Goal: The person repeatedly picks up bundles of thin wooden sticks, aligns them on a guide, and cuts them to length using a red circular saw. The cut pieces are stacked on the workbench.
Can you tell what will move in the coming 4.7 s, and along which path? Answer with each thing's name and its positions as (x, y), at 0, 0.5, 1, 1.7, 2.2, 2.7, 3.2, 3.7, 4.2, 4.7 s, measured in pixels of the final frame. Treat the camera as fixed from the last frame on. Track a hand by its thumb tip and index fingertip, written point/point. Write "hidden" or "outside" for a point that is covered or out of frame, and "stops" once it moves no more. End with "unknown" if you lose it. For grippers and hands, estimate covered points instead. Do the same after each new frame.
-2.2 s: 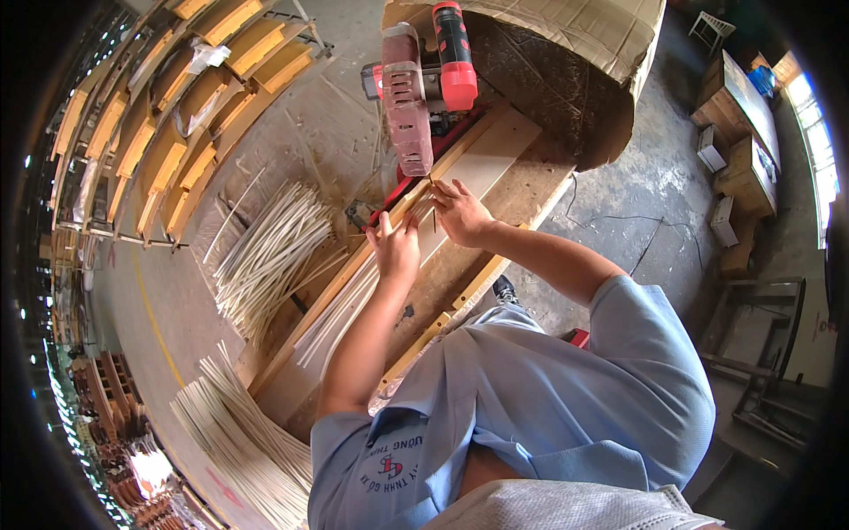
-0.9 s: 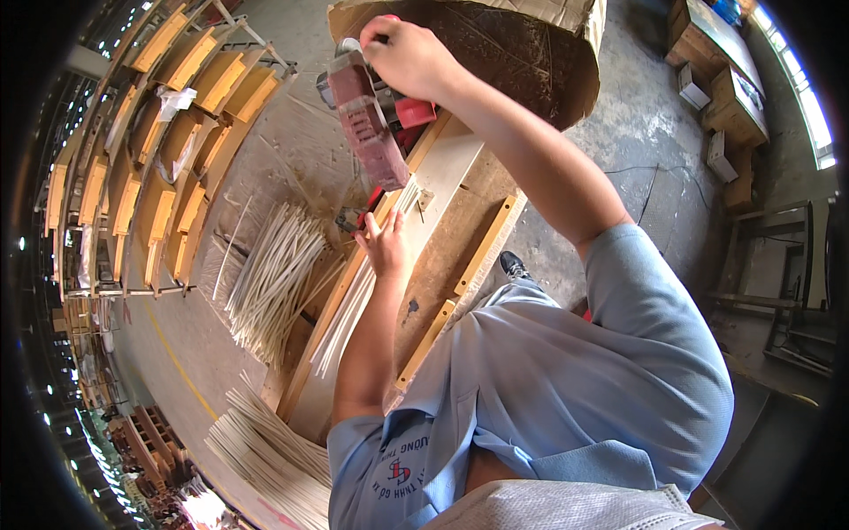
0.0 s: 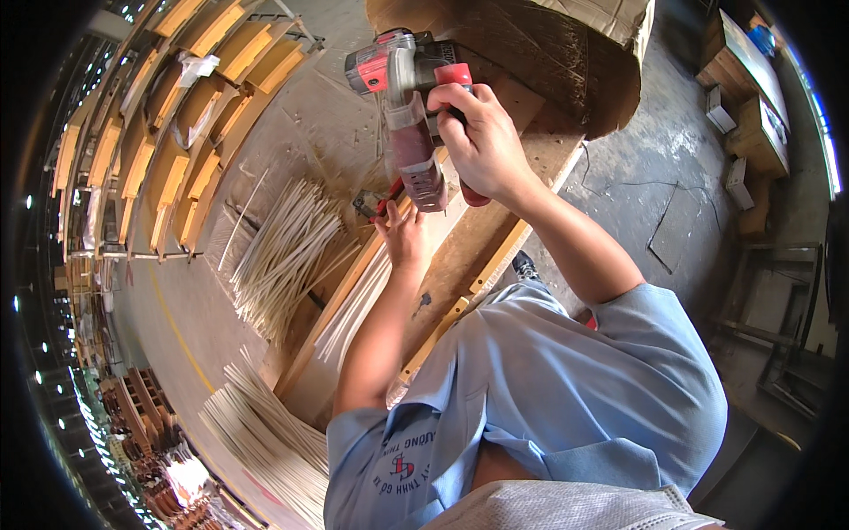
red circular saw: (413, 113) (414, 117) (414, 117) (415, 120) (416, 121) (417, 123) (418, 121) (409, 91) (406, 73) (406, 73)
bundle of thin wooden sticks: (367, 286) (367, 285) (367, 284) (368, 283) (367, 284) (367, 284) (369, 282) (369, 276) (371, 276) (338, 309)
left hand: (418, 223)/(421, 204) (419, 224)/(422, 202) (422, 224)/(418, 203) (421, 223)/(421, 200) (421, 222)/(422, 198) (425, 221)/(424, 198) (426, 220)/(423, 196) (420, 218)/(420, 199) (419, 219)/(417, 197) (388, 256)/(368, 226)
right hand: (447, 119)/(436, 106) (450, 129)/(438, 115) (452, 138)/(440, 121) (454, 148)/(444, 131) (456, 154)/(444, 136) (458, 160)/(447, 142) (464, 178)/(451, 158) (441, 39)/(453, 15) (427, 199)/(424, 206) (387, 207)/(376, 216)

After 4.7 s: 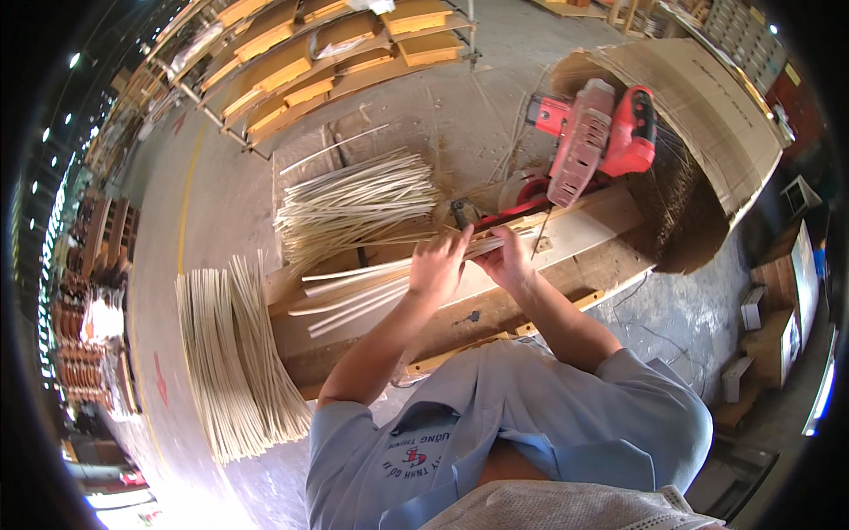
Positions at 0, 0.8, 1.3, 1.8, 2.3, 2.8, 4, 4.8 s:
bundle of thin wooden sticks: (395, 277) (349, 175) (343, 171) (344, 170) (348, 173) (348, 173) hidden hidden
left hand: (464, 262)/(469, 228) (379, 196)/(367, 187) (368, 191)/(359, 181) (372, 189)/(359, 172) (375, 252)/(380, 202) (360, 232)/(359, 201) (360, 226)/(353, 200) (361, 224)/(354, 197)
right hand: (491, 223)/(477, 224) (441, 291)/(446, 292) stops

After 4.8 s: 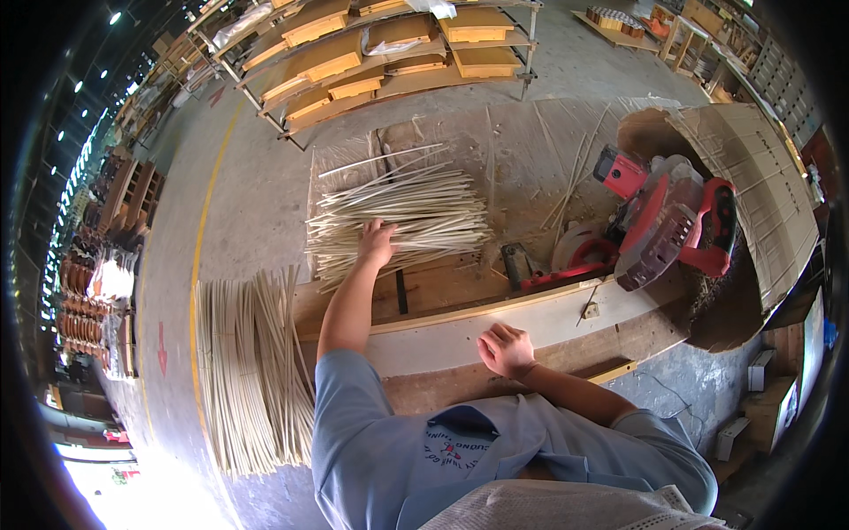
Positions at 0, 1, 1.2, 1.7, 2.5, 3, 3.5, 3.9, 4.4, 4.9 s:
bundle of thin wooden sticks: hidden (286, 348) (284, 356) (284, 356) (284, 356) (288, 353) (304, 337) (502, 287) (500, 276) (474, 265)
left hand: (401, 251)/(396, 221) (308, 372)/(291, 364) (294, 369)/(290, 365) (293, 367)/(287, 368) (298, 368)/(290, 375) (297, 370)/(293, 374) (318, 356)/(324, 364) (489, 346)/(483, 355) (515, 320)/(512, 298) (509, 310)/(507, 293)
right hand: (481, 341)/(486, 342) (481, 333)/(485, 333) (480, 333)/(484, 334) (480, 333)/(483, 334) (480, 333)/(484, 334) (480, 333)/(484, 335) (473, 335)/(478, 335) (476, 331)/(460, 318) (489, 347)/(501, 346) (467, 325)/(471, 322)

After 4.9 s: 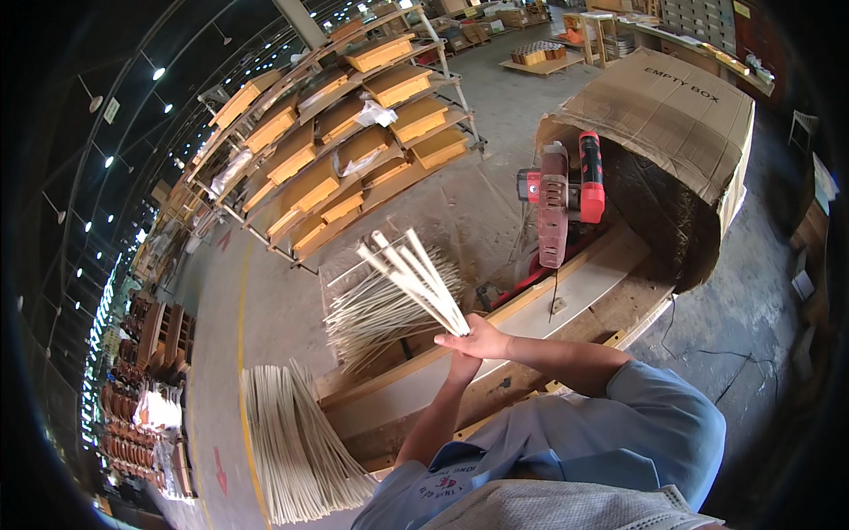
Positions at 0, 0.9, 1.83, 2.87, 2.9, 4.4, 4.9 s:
bundle of thin wooden sticks: (438, 302) (531, 352) (536, 343) (548, 322) (556, 321) stops
left hand: (486, 332)/(482, 320) (490, 390)/(484, 372) (491, 392)/(488, 381) (497, 374)/(494, 363) (496, 373)/(494, 362) (486, 346)/(486, 344) (478, 345)/(478, 341)
right hand: (436, 342)/(446, 344) (510, 386)/(519, 367) (526, 369)/(525, 362) (579, 316)/(583, 314) (580, 315)/(583, 312) (543, 326)/(545, 305) (529, 339)/(535, 306)

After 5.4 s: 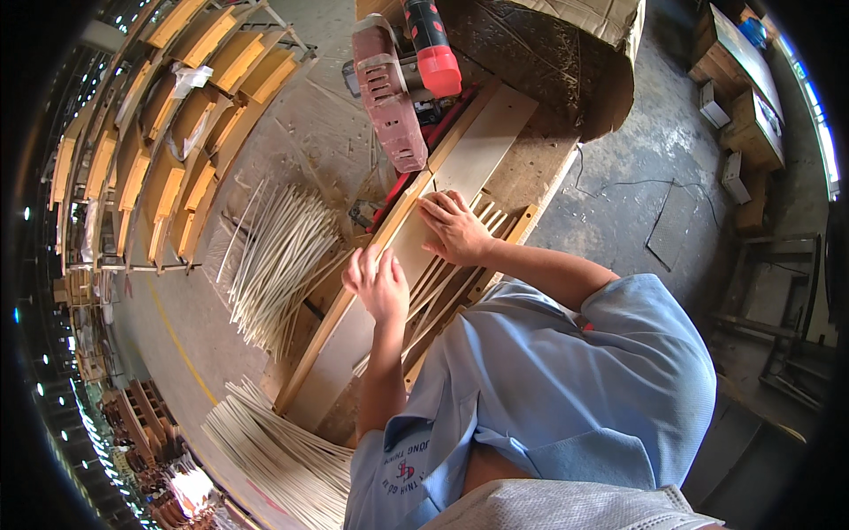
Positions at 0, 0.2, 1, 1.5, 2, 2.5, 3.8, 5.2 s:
left hand: (391, 260)/(388, 250) (410, 251)/(409, 231) (412, 250)/(409, 225) (413, 248)/(407, 225) (415, 247)/(409, 226) (415, 244)/(408, 222) (408, 243)/(408, 223) (416, 245)/(410, 221)
right hand: (424, 248)/(420, 208) (423, 247)/(419, 209) (462, 203)/(457, 198) (481, 207)/(481, 201) (479, 211)/(474, 203) (456, 202)/(457, 196) (436, 186)/(434, 183) (453, 190)/(449, 186)

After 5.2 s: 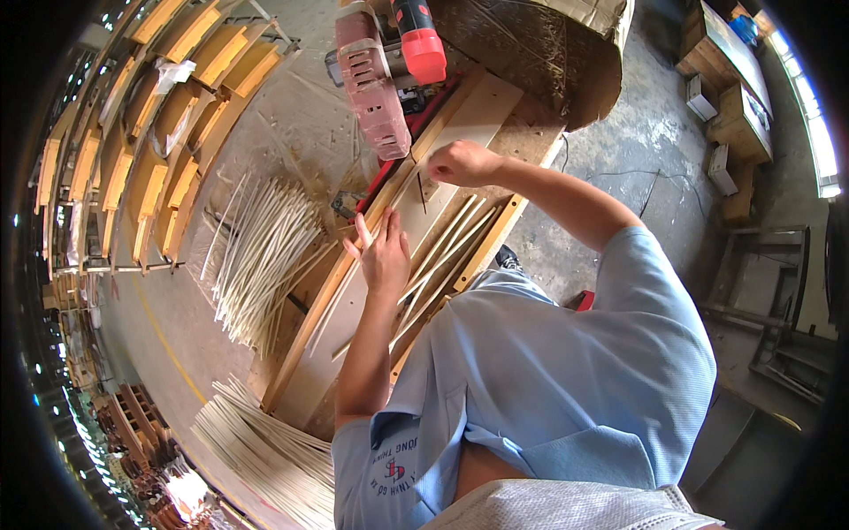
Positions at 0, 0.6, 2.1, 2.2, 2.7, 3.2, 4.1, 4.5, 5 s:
right hand: (437, 179)/(433, 175) (425, 182)/(425, 176) (434, 177)/(430, 173) (459, 187)/(454, 183) (433, 181)/(437, 179) (424, 176)/(424, 174) (420, 175)/(418, 172) (438, 199)/(435, 195) (425, 192)/(423, 185)

